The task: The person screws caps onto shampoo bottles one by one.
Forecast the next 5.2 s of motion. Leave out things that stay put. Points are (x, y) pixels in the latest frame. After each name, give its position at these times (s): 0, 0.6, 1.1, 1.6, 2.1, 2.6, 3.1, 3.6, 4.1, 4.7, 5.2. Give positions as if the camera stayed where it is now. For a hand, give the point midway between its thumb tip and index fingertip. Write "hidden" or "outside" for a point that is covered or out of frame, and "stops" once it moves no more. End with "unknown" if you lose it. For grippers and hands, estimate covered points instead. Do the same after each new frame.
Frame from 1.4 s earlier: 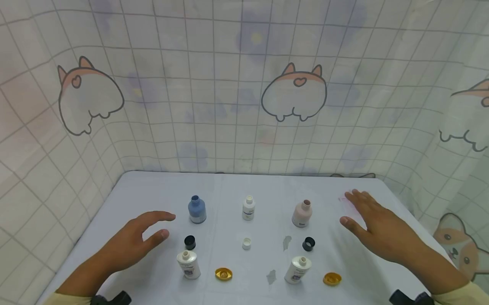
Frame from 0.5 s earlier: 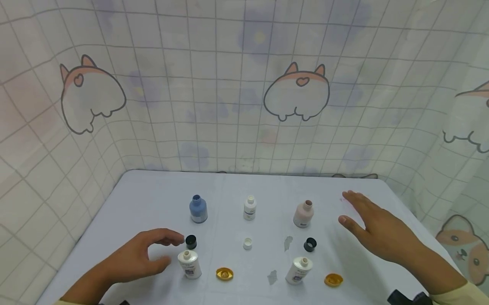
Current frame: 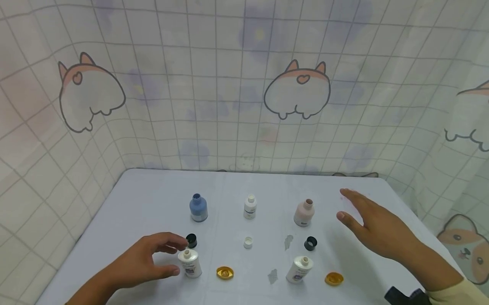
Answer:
left hand: (185, 254) (189, 255) (193, 256) stops
right hand: (336, 203) (332, 203) (328, 203) (322, 205) (313, 208) (302, 216) (294, 221) (284, 225) (275, 228) (266, 232) (257, 238)

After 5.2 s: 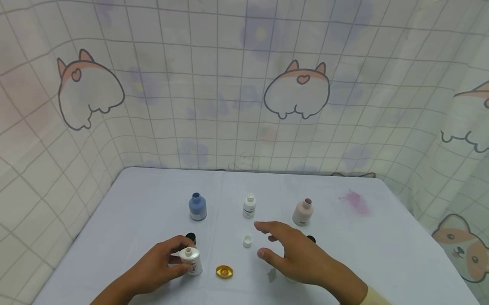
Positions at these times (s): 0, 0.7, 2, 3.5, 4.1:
right hand: (257, 236) (244, 246) (231, 261) (224, 265) (226, 263)

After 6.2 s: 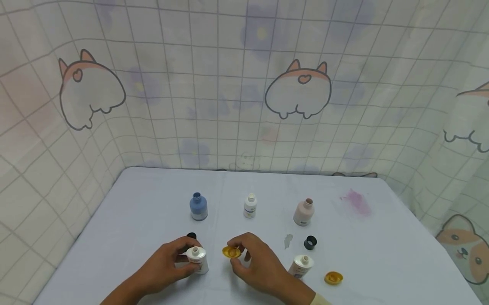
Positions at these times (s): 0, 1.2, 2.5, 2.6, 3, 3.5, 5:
gold oval cap: (231, 252) (229, 247) (221, 243) (220, 243) (219, 244) (213, 243) (202, 243)
right hand: (230, 248) (228, 244) (216, 238) (216, 237) (217, 241) (211, 239) (201, 242)

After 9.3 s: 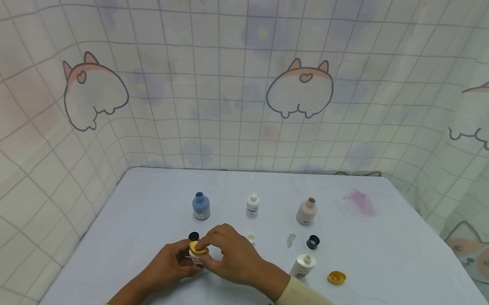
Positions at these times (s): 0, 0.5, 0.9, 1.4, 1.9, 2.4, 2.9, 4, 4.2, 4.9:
white shampoo bottle: (199, 260) (200, 260) (200, 260) (199, 260) (200, 260) (200, 259) (202, 257) (201, 254) (201, 255) (194, 247)
gold oval cap: (198, 247) (198, 248) (198, 247) (198, 248) (198, 248) (199, 248) (199, 249) (198, 241) (198, 243) (190, 235)
left hand: (204, 256) (203, 255) (203, 255) (203, 254) (203, 256) (204, 256) (203, 256) (203, 252) (203, 251) (197, 245)
right hand: (201, 249) (205, 246) (205, 246) (205, 248) (199, 244) (199, 246) (199, 247) (213, 248) (216, 248) (228, 250)

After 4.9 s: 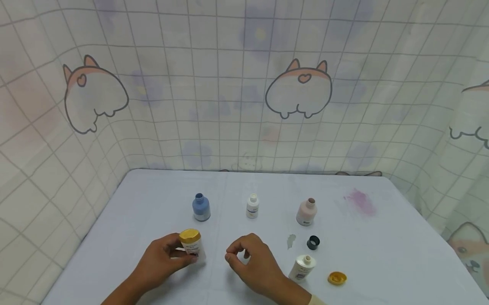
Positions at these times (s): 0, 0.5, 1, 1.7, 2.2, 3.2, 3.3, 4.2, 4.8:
white shampoo bottle: (194, 248) (186, 240) (175, 226) (166, 220) (162, 217) (154, 212) stops
gold oval cap: (189, 236) (180, 228) (169, 215) (160, 208) (156, 205) (149, 201) stops
left hand: (197, 246) (190, 239) (179, 226) (171, 218) (168, 216) (159, 211) (158, 211) (156, 210) (146, 200)
right hand: (227, 250) (230, 250) (231, 251) (233, 246) (233, 249) (234, 249) (234, 250) (235, 250) (238, 252)

